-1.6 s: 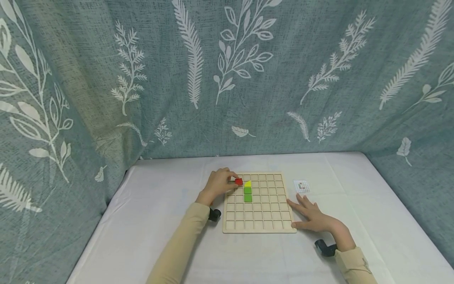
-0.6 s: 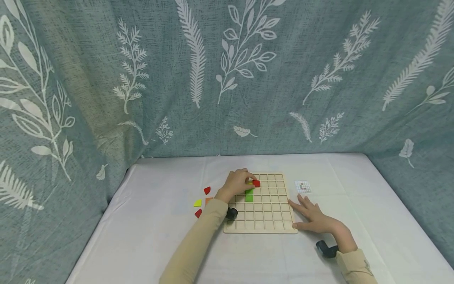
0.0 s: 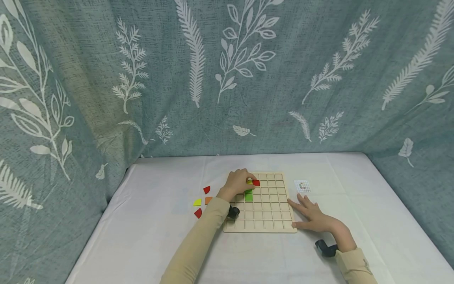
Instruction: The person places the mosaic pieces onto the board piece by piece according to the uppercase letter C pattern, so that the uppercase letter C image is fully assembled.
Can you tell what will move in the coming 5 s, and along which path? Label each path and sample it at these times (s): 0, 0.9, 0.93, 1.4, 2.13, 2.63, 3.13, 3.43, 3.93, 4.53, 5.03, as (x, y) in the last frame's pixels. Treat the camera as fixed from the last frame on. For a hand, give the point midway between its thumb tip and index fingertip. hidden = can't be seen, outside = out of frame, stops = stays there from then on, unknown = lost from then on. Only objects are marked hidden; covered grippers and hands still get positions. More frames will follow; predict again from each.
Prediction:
yellow quarter-circle tile: (198, 203) (198, 203) (198, 203) (198, 203) (198, 203) (198, 203) (198, 203) (198, 203) (198, 202) (199, 201) (206, 197)
left hand: (247, 182) (243, 182) (242, 182) (234, 185) (225, 189) (214, 192) (203, 196) (198, 197) (192, 200) (193, 199) (200, 195)

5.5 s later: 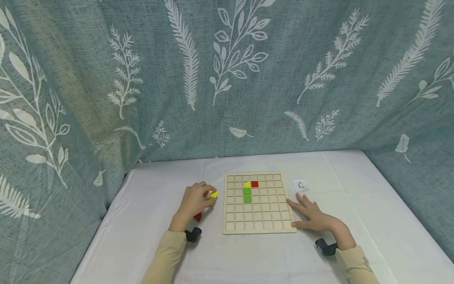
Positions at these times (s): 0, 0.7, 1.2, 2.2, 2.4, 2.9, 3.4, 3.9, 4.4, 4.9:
yellow quarter-circle tile: (214, 195) (230, 190) (239, 187) (251, 184) (253, 184) (256, 184) (255, 184) (258, 184) (262, 184) (262, 184)
left hand: (207, 194) (224, 189) (232, 187) (243, 182) (245, 183) (248, 184) (245, 183) (248, 183) stops

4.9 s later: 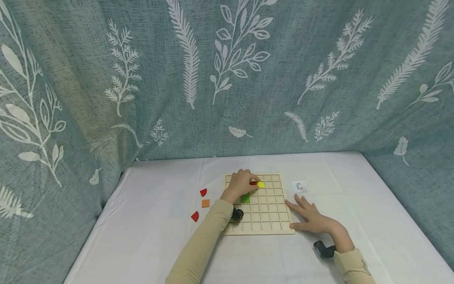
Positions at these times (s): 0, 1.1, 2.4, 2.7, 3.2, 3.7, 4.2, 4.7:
red quarter-circle tile: (204, 192) (204, 192) (204, 192) (204, 192) (203, 190) (206, 191) (216, 195) (228, 198)
left hand: (250, 183) (240, 185) (207, 189) (200, 190) (195, 190) (198, 190) (208, 194) (220, 197)

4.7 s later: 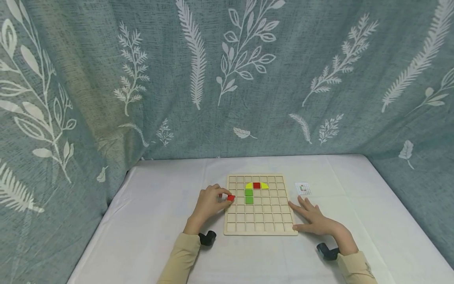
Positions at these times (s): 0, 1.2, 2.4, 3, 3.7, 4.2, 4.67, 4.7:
red quarter-circle tile: (231, 198) (249, 209) stops
left hand: (223, 197) (240, 208) (239, 204) (238, 206) (232, 204) (219, 204) (209, 203) (208, 203)

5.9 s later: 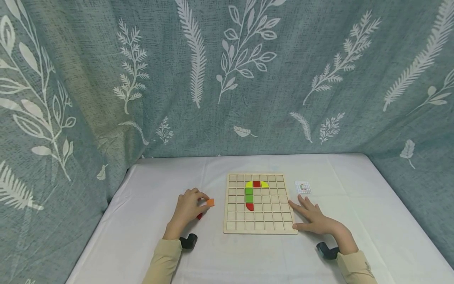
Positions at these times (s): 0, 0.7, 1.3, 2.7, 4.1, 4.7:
orange square tile: (210, 202) (218, 205) (229, 206) (255, 207) stops
left hand: (201, 201) (209, 203) (220, 204) (245, 206) (248, 206) (240, 207)

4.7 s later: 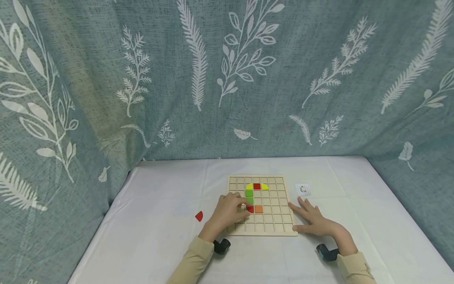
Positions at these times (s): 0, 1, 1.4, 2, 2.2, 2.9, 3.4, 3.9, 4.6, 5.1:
red quarter-circle tile: (199, 216) (199, 216) (199, 216) (199, 216) (198, 215) (200, 215) (205, 214) (214, 215) (226, 215) (236, 214)
left hand: (241, 209) (220, 213) (209, 214) (196, 214) (193, 213) (191, 214) (196, 214) (205, 214) (216, 214) (226, 212)

